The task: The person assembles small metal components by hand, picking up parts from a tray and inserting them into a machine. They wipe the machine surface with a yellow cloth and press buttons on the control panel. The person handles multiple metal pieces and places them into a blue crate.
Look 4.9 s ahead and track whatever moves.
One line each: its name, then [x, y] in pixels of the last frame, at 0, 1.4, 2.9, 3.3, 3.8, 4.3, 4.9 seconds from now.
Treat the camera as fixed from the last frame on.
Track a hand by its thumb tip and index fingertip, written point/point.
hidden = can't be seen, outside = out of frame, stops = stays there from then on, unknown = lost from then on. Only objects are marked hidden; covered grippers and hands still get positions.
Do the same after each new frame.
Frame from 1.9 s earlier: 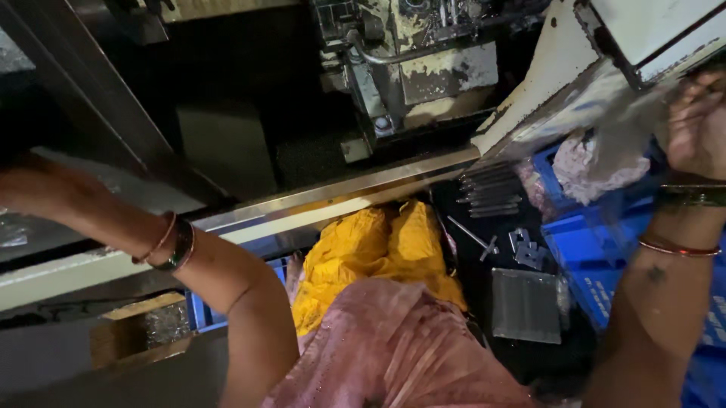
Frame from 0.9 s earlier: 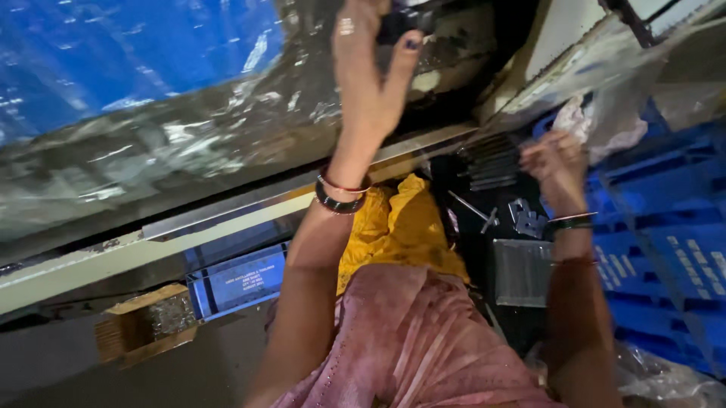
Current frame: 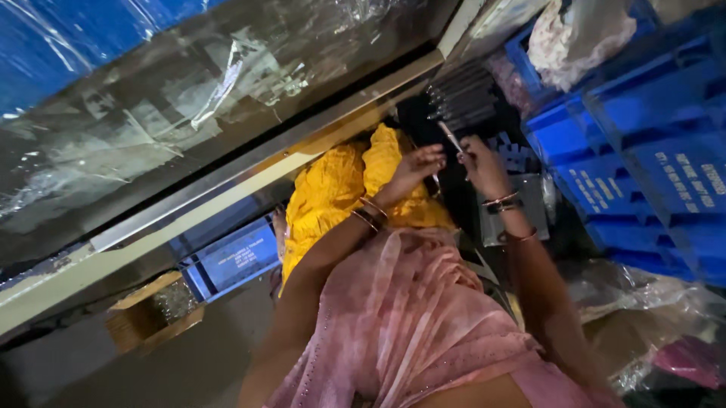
machined steel shaft: [453, 139] [503, 154] [447, 161] [433, 160] [433, 155] [434, 143] [444, 147]
small dark metal gauge: hidden [503, 140] [429, 169] [419, 166] [420, 162] [424, 154] [431, 165]
left hand: [443, 162]/[446, 143] [445, 167]/[449, 159] [424, 149]/[437, 153] [415, 144]/[432, 150] [413, 143]/[423, 158] [417, 142]/[427, 157] [435, 156]/[443, 161]
right hand: [455, 148]/[454, 138] [484, 161]/[493, 151] [456, 170]/[451, 154] [436, 165]/[432, 150] [436, 157]/[434, 145] [438, 147]/[436, 136] [423, 160]/[436, 151]

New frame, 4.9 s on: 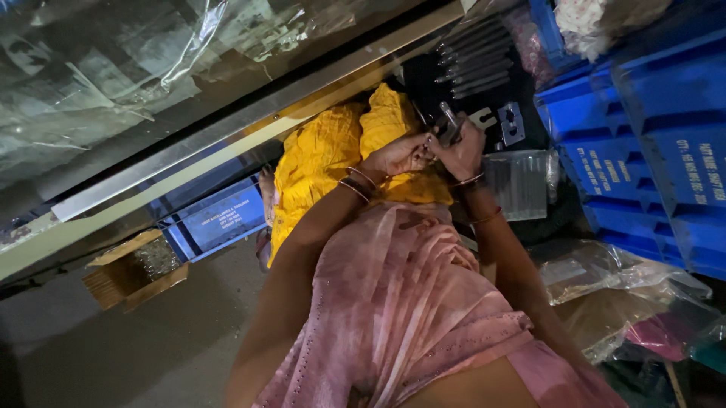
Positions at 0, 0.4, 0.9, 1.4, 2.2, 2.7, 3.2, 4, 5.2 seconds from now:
machined steel shaft: [450, 118] [444, 131] [513, 113] [535, 114] [455, 140] [451, 148] [493, 136] [519, 109] [451, 131]
small dark metal gauge: [433, 136] [432, 139] [426, 144] [423, 156] hidden hidden hidden hidden hidden
notched rectangular steel gauge: [512, 124] [512, 124] [506, 122] [503, 125] [444, 136] [432, 142] [433, 139] [424, 150] [417, 164]
square steel gauge with hole: hidden hidden hidden [511, 116] [511, 116] [511, 116] [511, 116] [496, 127] [444, 142]
left hand: [438, 126]/[446, 132] [435, 115]/[440, 133] [433, 112]/[431, 126] [448, 132]/[457, 134] [440, 130]/[447, 144] [430, 120]/[442, 140] [434, 114]/[443, 129] [427, 122]/[442, 126] [436, 133]/[446, 139]
right hand: [426, 131]/[440, 122] [419, 153]/[430, 129] [489, 117]/[506, 128] [505, 121]/[517, 112] [428, 153]/[447, 125] [433, 148]/[437, 143] [473, 121]/[481, 141] [497, 114]/[505, 106] [425, 147]/[444, 114]

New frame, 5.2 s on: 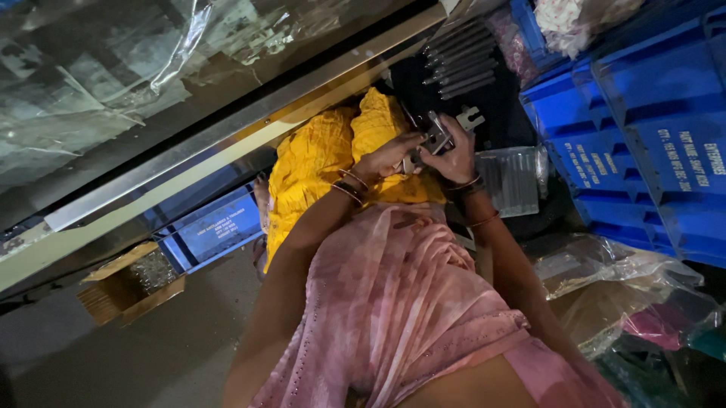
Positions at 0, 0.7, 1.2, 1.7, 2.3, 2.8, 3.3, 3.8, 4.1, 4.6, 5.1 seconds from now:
machined steel shaft: [440, 129] [430, 146] [434, 143] [477, 112] [442, 136] [499, 121] [434, 124] [432, 135] [437, 142] [443, 143] [442, 132]
square steel gauge with hole: [434, 139] [413, 150] [416, 148] [423, 141] [419, 153] hidden hidden hidden hidden hidden hidden
U-shaped steel snap gauge: [471, 119] [471, 119] [471, 119] [467, 118] [431, 140] [432, 136] [430, 138] [430, 140] stops
left hand: [426, 132]/[437, 138] [424, 121]/[421, 143] [427, 126]/[434, 137] [425, 114]/[445, 141] [435, 136]/[447, 135] [426, 130]/[438, 136] [425, 127]/[438, 134] [429, 171]/[436, 151] [430, 133]/[442, 142] [434, 132]/[440, 143] [429, 127]/[442, 140]
right hand: [416, 146]/[433, 112] [413, 146]/[412, 137] [420, 142]/[419, 137] [460, 124]/[470, 113] [429, 147]/[437, 132] [509, 112]/[508, 104] [404, 147]/[428, 114] [409, 140]/[420, 134] [413, 156]/[425, 139] [448, 128]/[428, 146] [447, 125]/[438, 139]

